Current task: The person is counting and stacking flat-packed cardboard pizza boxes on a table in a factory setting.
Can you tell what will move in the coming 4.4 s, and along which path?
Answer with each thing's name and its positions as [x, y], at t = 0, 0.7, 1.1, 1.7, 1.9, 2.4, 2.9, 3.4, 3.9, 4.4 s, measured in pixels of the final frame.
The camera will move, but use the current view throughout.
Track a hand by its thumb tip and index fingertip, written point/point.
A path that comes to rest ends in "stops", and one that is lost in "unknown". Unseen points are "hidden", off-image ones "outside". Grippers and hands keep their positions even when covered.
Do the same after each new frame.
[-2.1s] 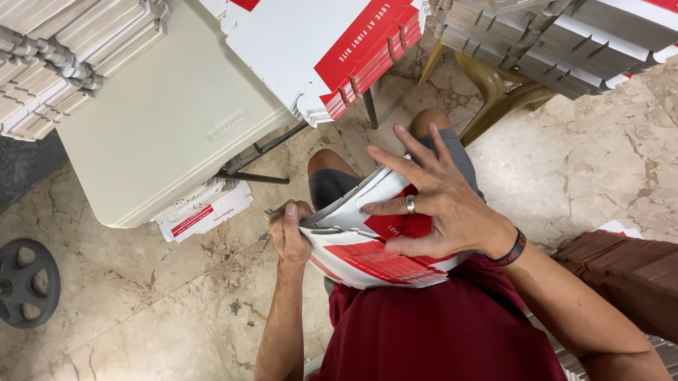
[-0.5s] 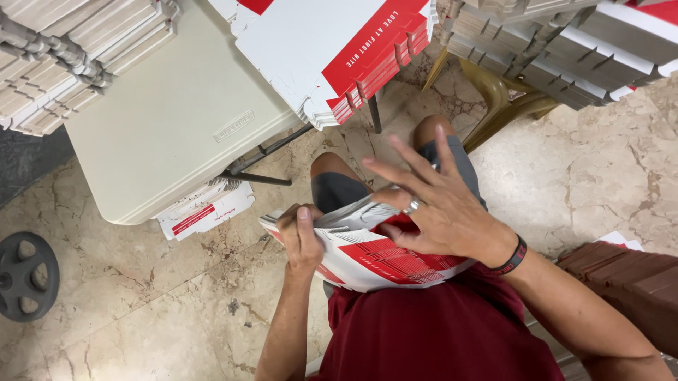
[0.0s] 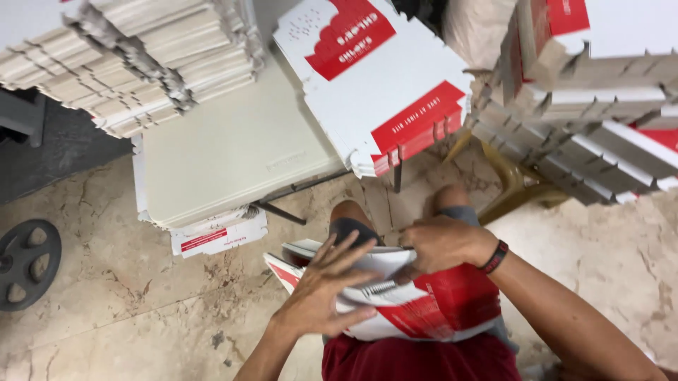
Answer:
bundle of flat red-and-white pizza boxes: [413, 296] [413, 279] [397, 270] outside [399, 25] [359, 41] [375, 76] hidden hidden hidden
stack of flat red-and-white pizza boxes: [376, 85] [376, 85] [376, 85] [376, 85] [376, 85] [376, 85] [361, 72] [398, 62] [416, 92] [358, 47]
thin bunch of flat red-and-white pizza boxes: [307, 275] [225, 233] [187, 170] [191, 175] stops
left hand: [376, 312]/[386, 279] [141, 214]/[128, 201] [127, 207]/[106, 209] [225, 141]/[262, 97] [297, 18]/[283, 6] [307, 75]/[266, 65] outside outside/[330, 14] [322, 31]/[329, 23] [249, 100]/[216, 64]
right hand: [397, 284]/[417, 268] [419, 275]/[450, 253] [435, 273]/[458, 244] outside outside [398, 41]/[441, 58] [483, 153]/[460, 143] [433, 119]/[427, 126] [473, 165]/[480, 158] [488, 86]/[504, 66]

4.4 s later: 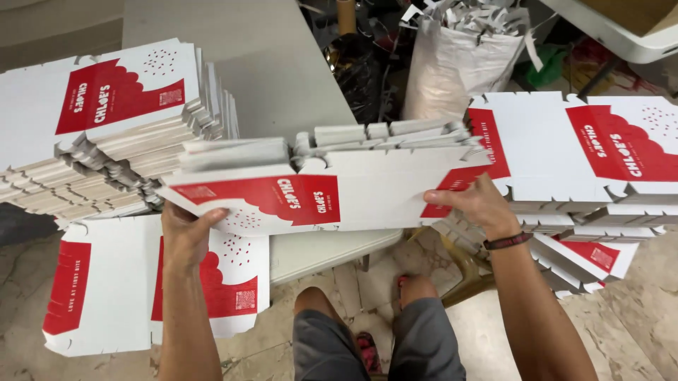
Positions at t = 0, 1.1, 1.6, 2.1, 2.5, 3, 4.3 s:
stack of flat red-and-white pizza boxes: [334, 185] [337, 189] [328, 188] [326, 189] [328, 188] [335, 188] [362, 175]
left hand: [229, 215]/[199, 180] [251, 229]/[191, 179] [247, 231]/[207, 199] [246, 223]/[216, 192] [247, 227]/[218, 200] [246, 226]/[224, 209] [237, 229]/[191, 176]
right hand: [442, 205]/[454, 190] [440, 186]/[444, 169] [428, 172]/[450, 101] [427, 170]/[462, 135] [431, 171]/[430, 176] [437, 176]/[462, 193] [451, 167]/[458, 177]

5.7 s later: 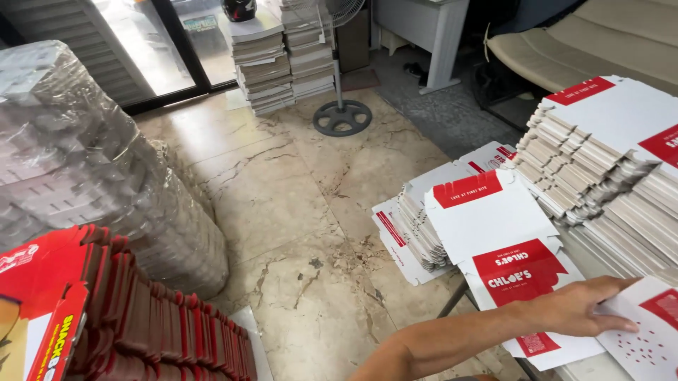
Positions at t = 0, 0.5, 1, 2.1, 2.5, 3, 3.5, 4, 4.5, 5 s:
left hand: [630, 329]/[646, 282] outside unknown

